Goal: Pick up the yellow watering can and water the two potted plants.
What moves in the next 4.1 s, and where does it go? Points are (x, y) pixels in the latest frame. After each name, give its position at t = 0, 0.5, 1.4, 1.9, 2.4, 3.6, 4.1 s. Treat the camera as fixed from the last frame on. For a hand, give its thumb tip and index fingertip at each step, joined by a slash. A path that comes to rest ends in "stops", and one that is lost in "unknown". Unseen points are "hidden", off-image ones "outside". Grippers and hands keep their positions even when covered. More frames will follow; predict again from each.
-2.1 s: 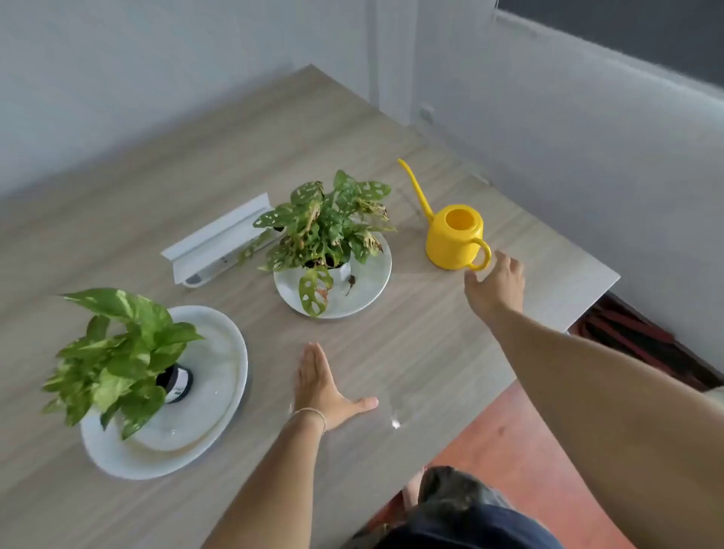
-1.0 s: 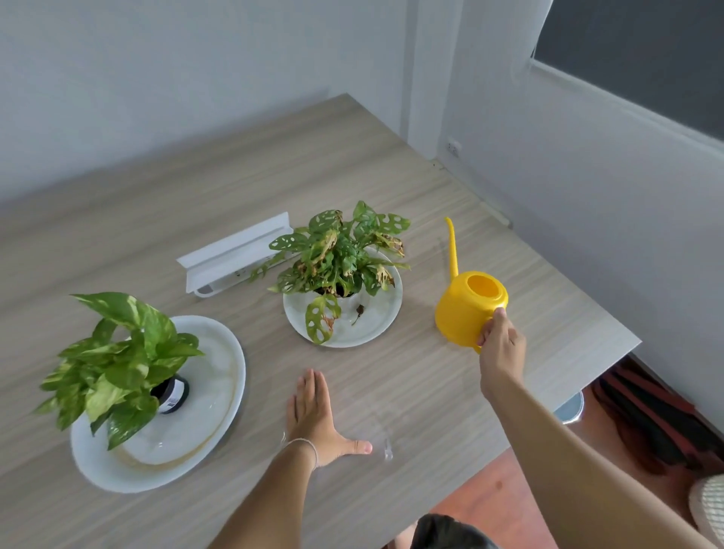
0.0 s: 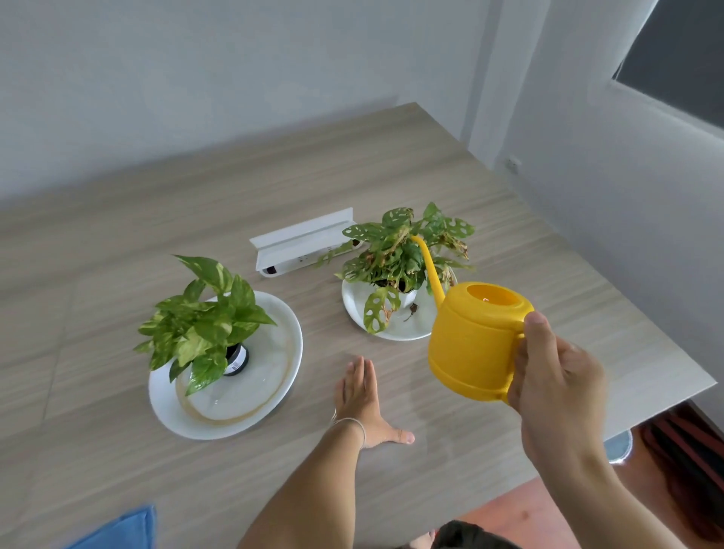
yellow watering can: (477, 341) (497, 344) (498, 341) (498, 321) (506, 352) (473, 347) (366, 386)
left hand: (416, 438)/(364, 359) (416, 437)/(363, 359) (417, 436)/(364, 358) (416, 436)/(364, 359) (416, 436)/(365, 358) (401, 424)/(361, 357) (287, 454)/(276, 419)
right hand: (538, 317)/(545, 383) (559, 317)/(566, 385) (568, 310)/(580, 387) (570, 289)/(572, 360) (591, 323)/(590, 397) (531, 318)/(546, 389) (411, 367)/(437, 434)

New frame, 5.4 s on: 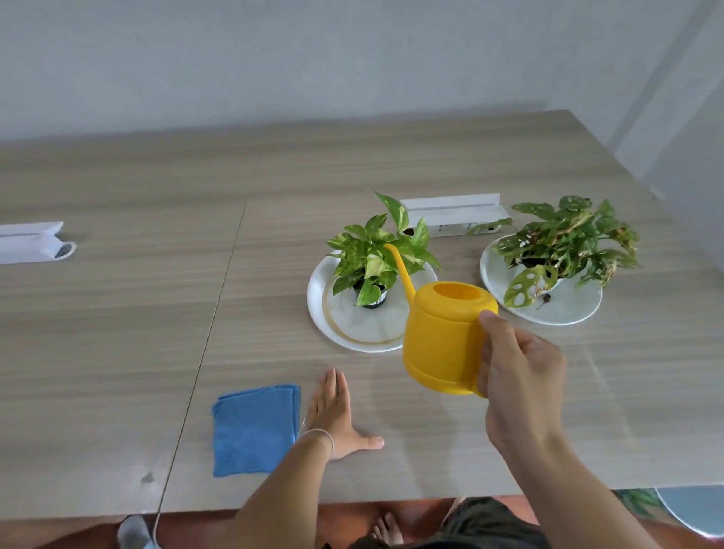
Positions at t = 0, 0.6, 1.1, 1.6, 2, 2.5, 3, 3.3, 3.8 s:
yellow watering can: (448, 337) (455, 349) (427, 314) (441, 355) (466, 341) (431, 326) (462, 355) (470, 337) (438, 333)
right hand: (485, 315)/(514, 371) (495, 320)/(523, 388) (463, 280)/(491, 334) (489, 320)/(517, 382) (516, 305)/(550, 361) (474, 291)/(501, 339) (513, 327)/(532, 389) (522, 305)/(549, 366) (491, 306)/(520, 363)

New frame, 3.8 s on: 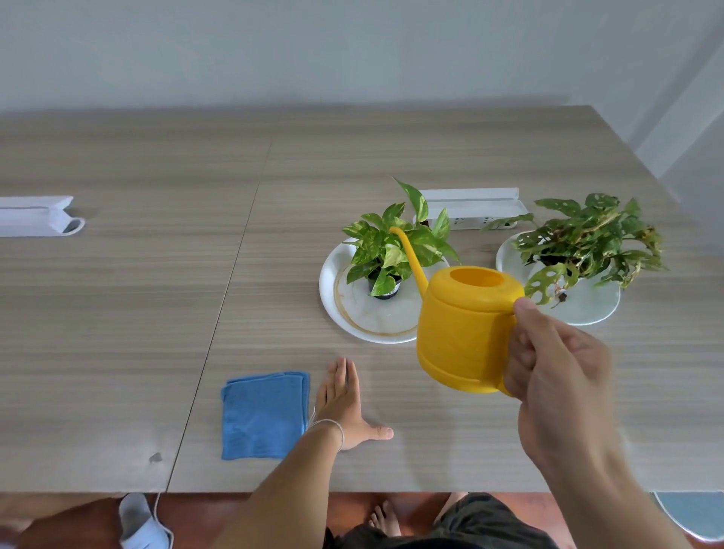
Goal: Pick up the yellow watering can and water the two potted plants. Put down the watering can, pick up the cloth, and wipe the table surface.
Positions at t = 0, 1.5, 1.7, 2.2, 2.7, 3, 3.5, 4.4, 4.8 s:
yellow watering can: (468, 328) (545, 364) (594, 376) (709, 396) (707, 360) (699, 354) (691, 359) (671, 354) (671, 354)
left hand: (393, 432)/(346, 360) (406, 427)/(384, 363) (468, 405)/(456, 359) (534, 381)/(535, 342) (526, 375)/(523, 343) (524, 379)/(523, 344) (536, 373)/(532, 336) (398, 361)/(397, 344) (311, 340)/(304, 325)
right hand: (526, 302)/(556, 363) (625, 389)/(647, 436) (679, 406)/(693, 449) outside outside outside outside/(720, 395) (494, 366)/(497, 362) (384, 371)/(389, 358)

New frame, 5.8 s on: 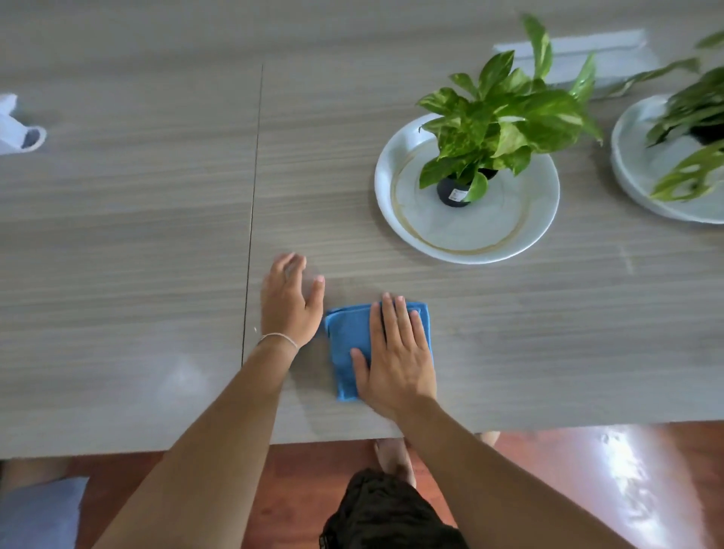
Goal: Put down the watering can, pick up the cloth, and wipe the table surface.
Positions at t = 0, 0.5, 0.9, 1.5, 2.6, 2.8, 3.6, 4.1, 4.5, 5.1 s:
folded blue cloth: (377, 350) (562, 350) (612, 305) (576, 339) (591, 221) (592, 224) outside outside (585, 382) (720, 308)
left hand: (316, 278)/(303, 266) (418, 325)/(403, 307) (437, 342)/(405, 311) (440, 342)/(409, 311) stops
right hand: (358, 347)/(382, 305) (528, 337)/(568, 307) (574, 291)/(614, 258) (527, 335)/(546, 292) (546, 212)/(561, 182) (547, 217)/(562, 188) (669, 350)/(696, 320) outside (525, 357)/(558, 326) (672, 274)/(707, 256)

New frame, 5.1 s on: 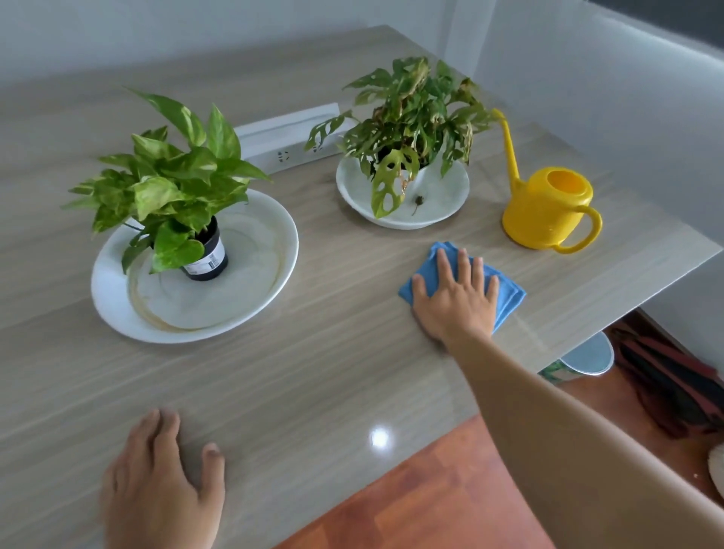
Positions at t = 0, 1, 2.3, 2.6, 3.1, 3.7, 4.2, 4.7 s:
folded blue cloth: (462, 291) (404, 400) (366, 288) (356, 266) (335, 233) (317, 206) (342, 260) (350, 282)
left hand: (208, 446)/(173, 421) (204, 451)/(168, 427) (288, 404)/(262, 361) (320, 342)/(292, 311) (321, 344)/(293, 316) stops
right hand: (419, 275)/(445, 251) (347, 411)/(368, 359) (323, 287)/(336, 256) (317, 264)/(327, 235) (301, 230)/(307, 206) (286, 217)/(287, 185) (303, 260)/(305, 234) (309, 281)/(315, 248)

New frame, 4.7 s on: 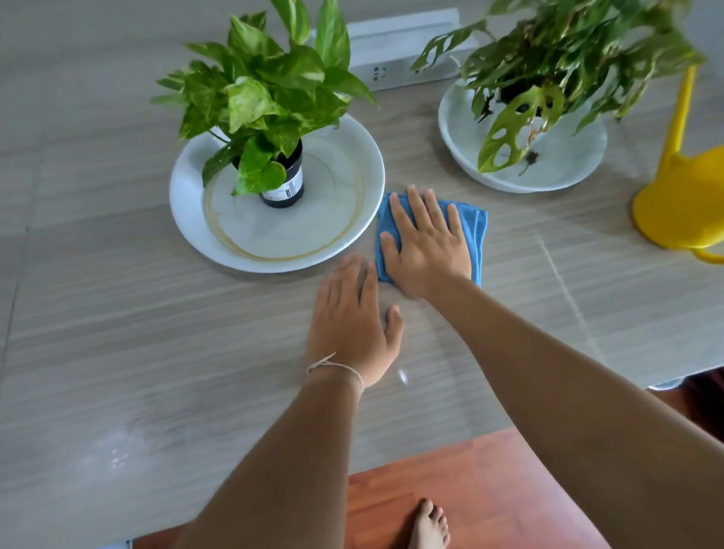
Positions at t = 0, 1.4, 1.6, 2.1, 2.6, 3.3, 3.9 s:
folded blue cloth: (431, 242) (458, 303) (477, 354) (463, 256) (410, 159) (427, 202) (410, 276)
left hand: (388, 307)/(364, 268) (379, 301)/(364, 269) (386, 302)/(367, 271) (387, 303)/(366, 268) (387, 302)/(367, 267) (390, 304)/(369, 271) (335, 329)/(324, 300)
right hand: (388, 232)/(399, 195) (411, 298)/(422, 253) (428, 344)/(441, 297) (418, 243)/(433, 205) (370, 167)/(380, 121) (387, 190)/(389, 162) (364, 268)/(374, 229)

